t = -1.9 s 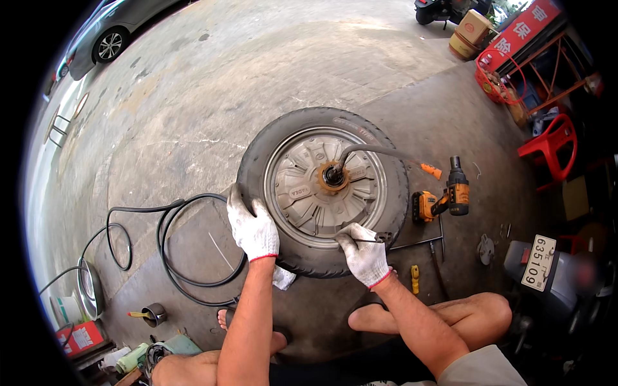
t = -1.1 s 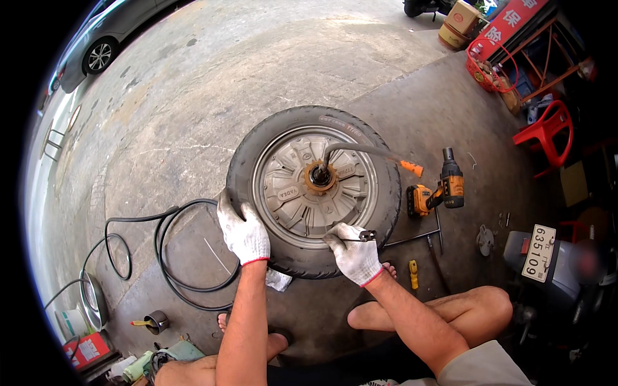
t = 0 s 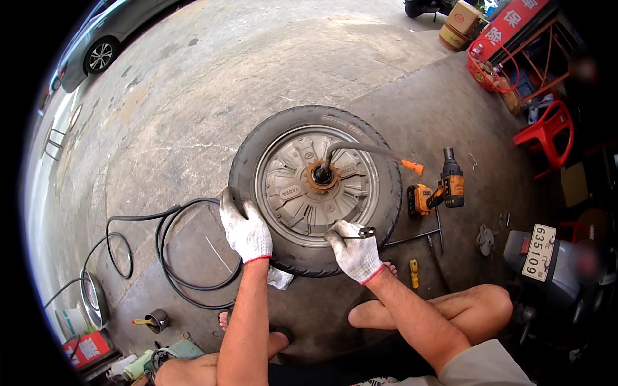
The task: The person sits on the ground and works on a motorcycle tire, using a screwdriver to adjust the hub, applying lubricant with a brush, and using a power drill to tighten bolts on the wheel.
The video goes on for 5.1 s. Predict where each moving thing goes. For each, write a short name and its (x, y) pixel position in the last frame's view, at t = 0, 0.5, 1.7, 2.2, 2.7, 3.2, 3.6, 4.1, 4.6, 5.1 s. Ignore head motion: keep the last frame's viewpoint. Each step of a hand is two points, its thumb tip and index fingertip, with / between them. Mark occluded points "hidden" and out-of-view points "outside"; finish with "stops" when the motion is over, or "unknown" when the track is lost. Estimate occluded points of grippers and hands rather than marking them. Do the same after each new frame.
scooter wheel with hub motor: hidden (319, 189) hidden (324, 194) (328, 199) (304, 184) (296, 172) (310, 175) (336, 184) (332, 190)
thin dark screwdriver: (354, 236) (361, 235) (361, 233) (363, 236) (493, 214) (410, 325) (396, 331) (407, 321) stops
gold tin lid: hidden hidden hidden hidden hidden (405, 362) (405, 362) (405, 362) (408, 365) (428, 362)
right hand: (328, 234)/(334, 235) (332, 234)/(337, 234) (333, 233)/(335, 232) (333, 233)/(336, 231) (478, 226)/(476, 223) (391, 332)/(391, 333) (378, 339)/(378, 337) (385, 334)/(386, 333) (410, 357)/(420, 354) (412, 359)/(414, 358)

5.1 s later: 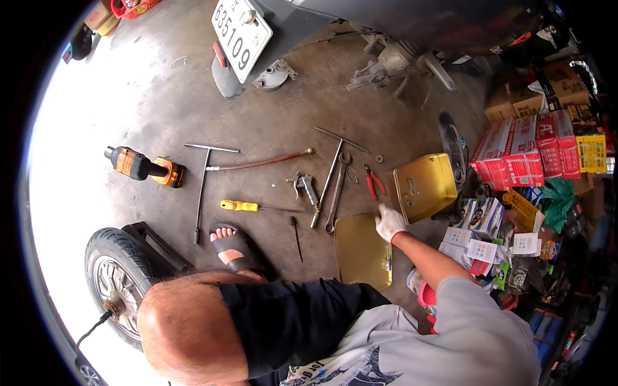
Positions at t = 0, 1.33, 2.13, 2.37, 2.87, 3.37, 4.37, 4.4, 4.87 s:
gold tin lid: (363, 251) (363, 251) (363, 251) (362, 239) (302, 219) (237, 127) (249, 124) stops
T-handle socket wrench: (202, 192) (202, 192) (202, 192) (202, 192) (202, 192) (202, 192) (207, 204) (210, 204) (217, 243)
short reddish air hose: (262, 163) (262, 163) (262, 163) (262, 163) (262, 163) (262, 163) (272, 209) (275, 209) (310, 224)
left hand: (201, 310)/(196, 309) (226, 299)/(222, 298) (231, 288)/(229, 289) (236, 290)/(232, 290) (234, 289)/(231, 288) (236, 302)/(234, 299) (210, 253)/(207, 249) (212, 255)/(210, 250) (229, 283)/(222, 285)
right hand: (377, 222)/(381, 217) (336, 255)/(344, 252) (344, 244)/(352, 241) (347, 240)/(356, 237) (319, 208)/(326, 198) (246, 155)/(243, 148) (270, 212)/(272, 204) (271, 211)/(274, 205) (309, 223)/(312, 217)

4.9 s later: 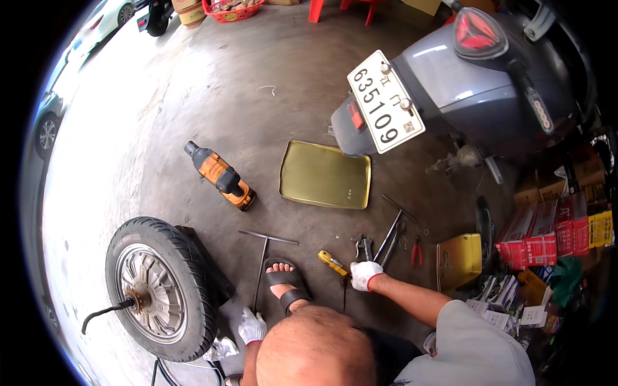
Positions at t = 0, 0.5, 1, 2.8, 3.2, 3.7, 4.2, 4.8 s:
orange and black impact wrench: (221, 177) (221, 177) (221, 177) (221, 177) (221, 177) (221, 177) (226, 186) (249, 220)
T-handle socket wrench: (260, 274) (264, 285) (265, 301) outside outside stops
short reddish air hose: (355, 278) (370, 291) hidden hidden hidden hidden hidden hidden
dark impact socket: (191, 148) (191, 148) (191, 148) (191, 148) (191, 148) (191, 148) (200, 158) (234, 188)
metal driver bit with adapter: hidden hidden hidden hidden (242, 273) (263, 302) hidden hidden
left hand: (258, 313)/(250, 313) (269, 323)/(265, 326) (275, 328)/(279, 334) outside (173, 378)/(173, 368) (254, 297)/(262, 291) (243, 250)/(222, 242) (267, 233)/(231, 231)
right hand: (355, 277)/(357, 272) (379, 282)/(386, 278) (343, 286)/(347, 278) (334, 238)/(329, 230) (259, 278)/(243, 272) (253, 246)/(244, 233) (217, 193)/(235, 165) (244, 180)/(243, 197)

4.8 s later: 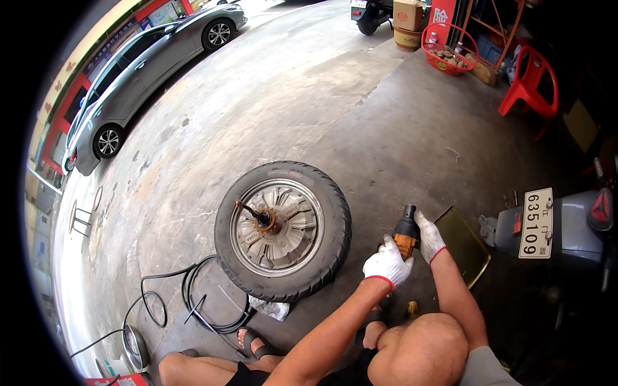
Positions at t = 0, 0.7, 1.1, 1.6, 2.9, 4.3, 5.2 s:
orange and black impact wrench: (404, 240) (393, 240) (395, 240) (399, 244) (317, 287) (284, 256) (249, 238)
dark impact socket: (409, 210) (445, 262) (432, 315) hidden hidden hidden hidden
metal driver bit with adapter: hidden hidden hidden (367, 286) (267, 283) (266, 259) (246, 239)
left hand: (411, 259)/(383, 237) (403, 259)/(375, 234) (404, 256)/(378, 230) (369, 283)/(373, 277) (254, 268)/(251, 269) (267, 249)/(270, 242) (257, 238)/(258, 229)
right hand: (418, 211)/(406, 221) (443, 263)/(443, 257) (426, 319)/(432, 313) (397, 275)/(416, 254) (329, 313)/(310, 292) (291, 284)/(289, 270) (255, 263)/(258, 252)

